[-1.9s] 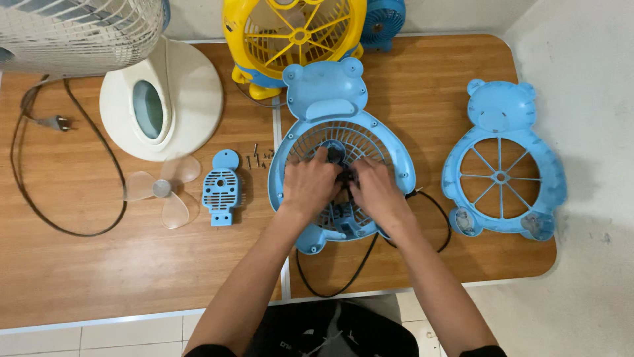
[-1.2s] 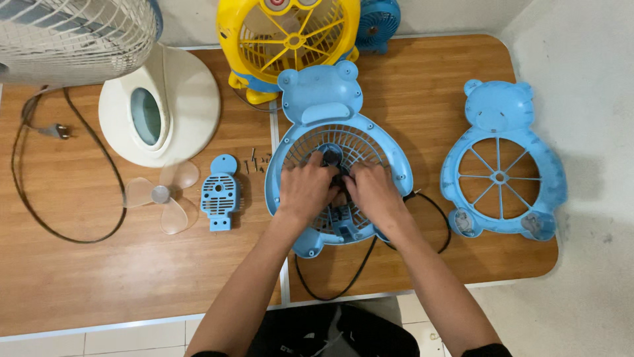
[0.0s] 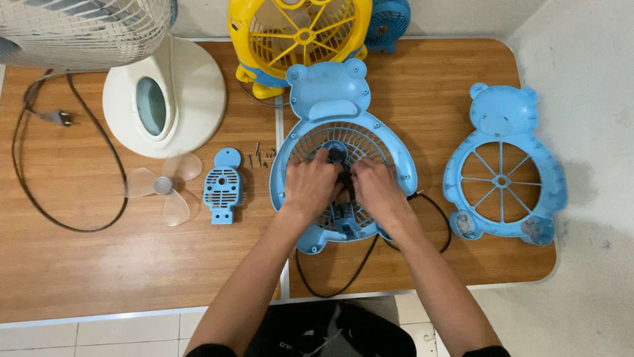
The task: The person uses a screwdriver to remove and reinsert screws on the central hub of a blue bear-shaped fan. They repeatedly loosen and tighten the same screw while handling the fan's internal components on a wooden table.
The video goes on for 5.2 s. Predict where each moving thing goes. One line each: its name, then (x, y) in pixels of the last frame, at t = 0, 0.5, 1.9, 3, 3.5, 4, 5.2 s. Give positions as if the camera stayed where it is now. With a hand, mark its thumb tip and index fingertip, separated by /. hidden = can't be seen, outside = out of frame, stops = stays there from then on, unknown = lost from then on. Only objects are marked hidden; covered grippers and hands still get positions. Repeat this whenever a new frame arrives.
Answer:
left hand: (338, 187)/(336, 178) (338, 188)/(336, 178) (314, 190)/(313, 163) (246, 159)/(242, 140) (245, 154)/(244, 136) (302, 172)/(307, 154) (324, 185)/(327, 178)
right hand: (355, 178)/(357, 176) (351, 176)/(358, 176) (316, 178)/(316, 145) (257, 139)/(254, 132) (257, 130)/(252, 122) (346, 168)/(334, 151) (354, 188)/(351, 177)

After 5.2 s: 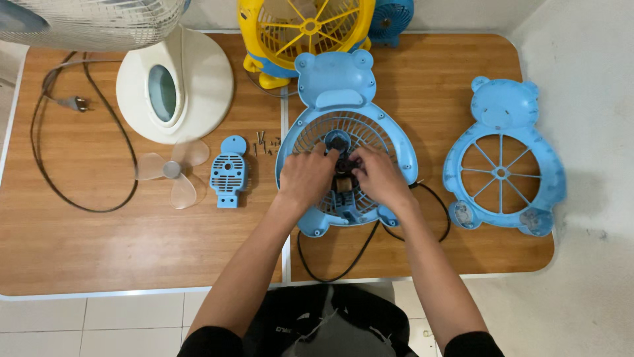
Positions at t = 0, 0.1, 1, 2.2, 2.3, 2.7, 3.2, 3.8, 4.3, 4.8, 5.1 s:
black motor bearing bracket: (344, 166) (343, 166) (342, 158) (251, 157) (254, 160) (251, 166) stops
left hand: (326, 167)/(328, 160) (328, 170)/(328, 160) (332, 167)/(326, 155) (245, 178)/(234, 148) (243, 178)/(234, 150) (238, 178)/(226, 150) (237, 177)/(220, 138) (292, 155)/(284, 118) (343, 173)/(344, 159) (342, 166)/(344, 161) (341, 166)/(343, 162)
right hand: (354, 171)/(352, 160) (355, 172)/(353, 160) (358, 158)/(352, 152) (262, 161)/(262, 157) (266, 160)/(265, 155) (262, 156)/(260, 155) (257, 162)/(254, 157) (317, 149)/(320, 143) (357, 175)/(354, 155) (355, 172)/(354, 158) (353, 170)/(353, 156)

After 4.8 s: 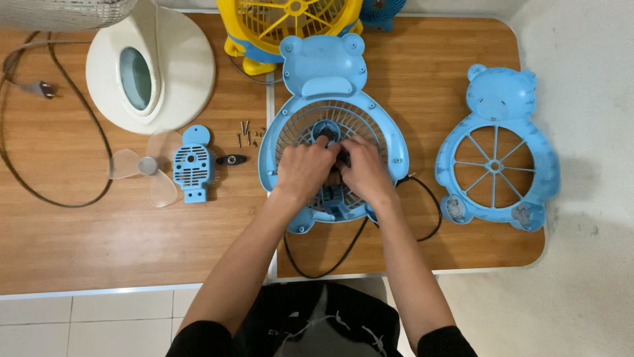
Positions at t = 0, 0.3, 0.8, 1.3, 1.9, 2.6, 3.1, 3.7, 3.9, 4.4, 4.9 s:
black and orange screwdriver: hidden hidden hidden hidden hidden hidden (280, 153) (198, 152) (174, 154) (171, 160) (176, 158)
metal motor rotor with white washer: hidden hidden hidden hidden hidden (318, 147) (294, 148) (211, 148) (189, 151) (187, 156) (193, 156)
left hand: (328, 158)/(330, 153) (327, 158)/(328, 154) (332, 158)/(331, 154) (328, 158)/(330, 152) (329, 152)/(328, 147) (319, 164)/(311, 138) (297, 162)/(287, 139) (216, 160)/(204, 140) (193, 161)/(181, 144) (183, 166)/(178, 148) (188, 167)/(181, 145)
right hand: (341, 164)/(341, 149) (340, 163)/(339, 148) (337, 161)/(337, 151) (335, 159)/(334, 150) (335, 154)/(336, 147) (324, 146)/(326, 140) (296, 149)/(298, 142) (204, 146)/(206, 138) (189, 160)/(186, 140) (204, 190)/(197, 137) (216, 182)/(202, 138)

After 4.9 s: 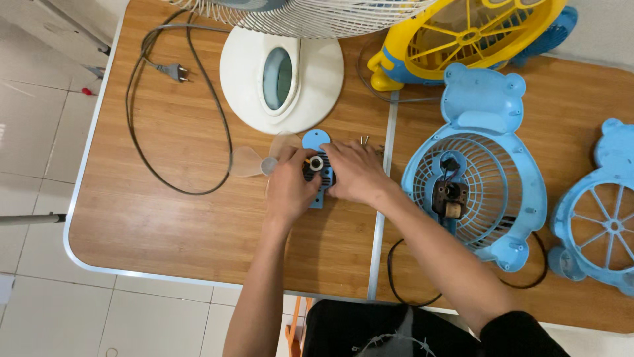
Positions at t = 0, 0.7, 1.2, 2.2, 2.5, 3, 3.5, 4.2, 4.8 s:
black and orange screwdriver: (306, 164) (356, 157) (402, 150) hidden hidden (473, 173) (486, 150) (475, 155) (477, 155)
left hand: (317, 175)/(314, 152) (333, 156)/(325, 121) (416, 156)/(407, 122) (434, 209)/(439, 190) (441, 221)/(445, 190) (466, 186)/(478, 163) (490, 164)/(497, 140) (488, 166)/(483, 147) (485, 165)/(489, 146)
right hand: (332, 192)/(326, 146) (347, 176)/(347, 136) (416, 185)/(413, 157) (464, 225)/(463, 184) (467, 223)/(465, 188) (477, 212)/(482, 182) (481, 175)/(483, 160) (466, 167)/(468, 158) (465, 164)/(466, 150)

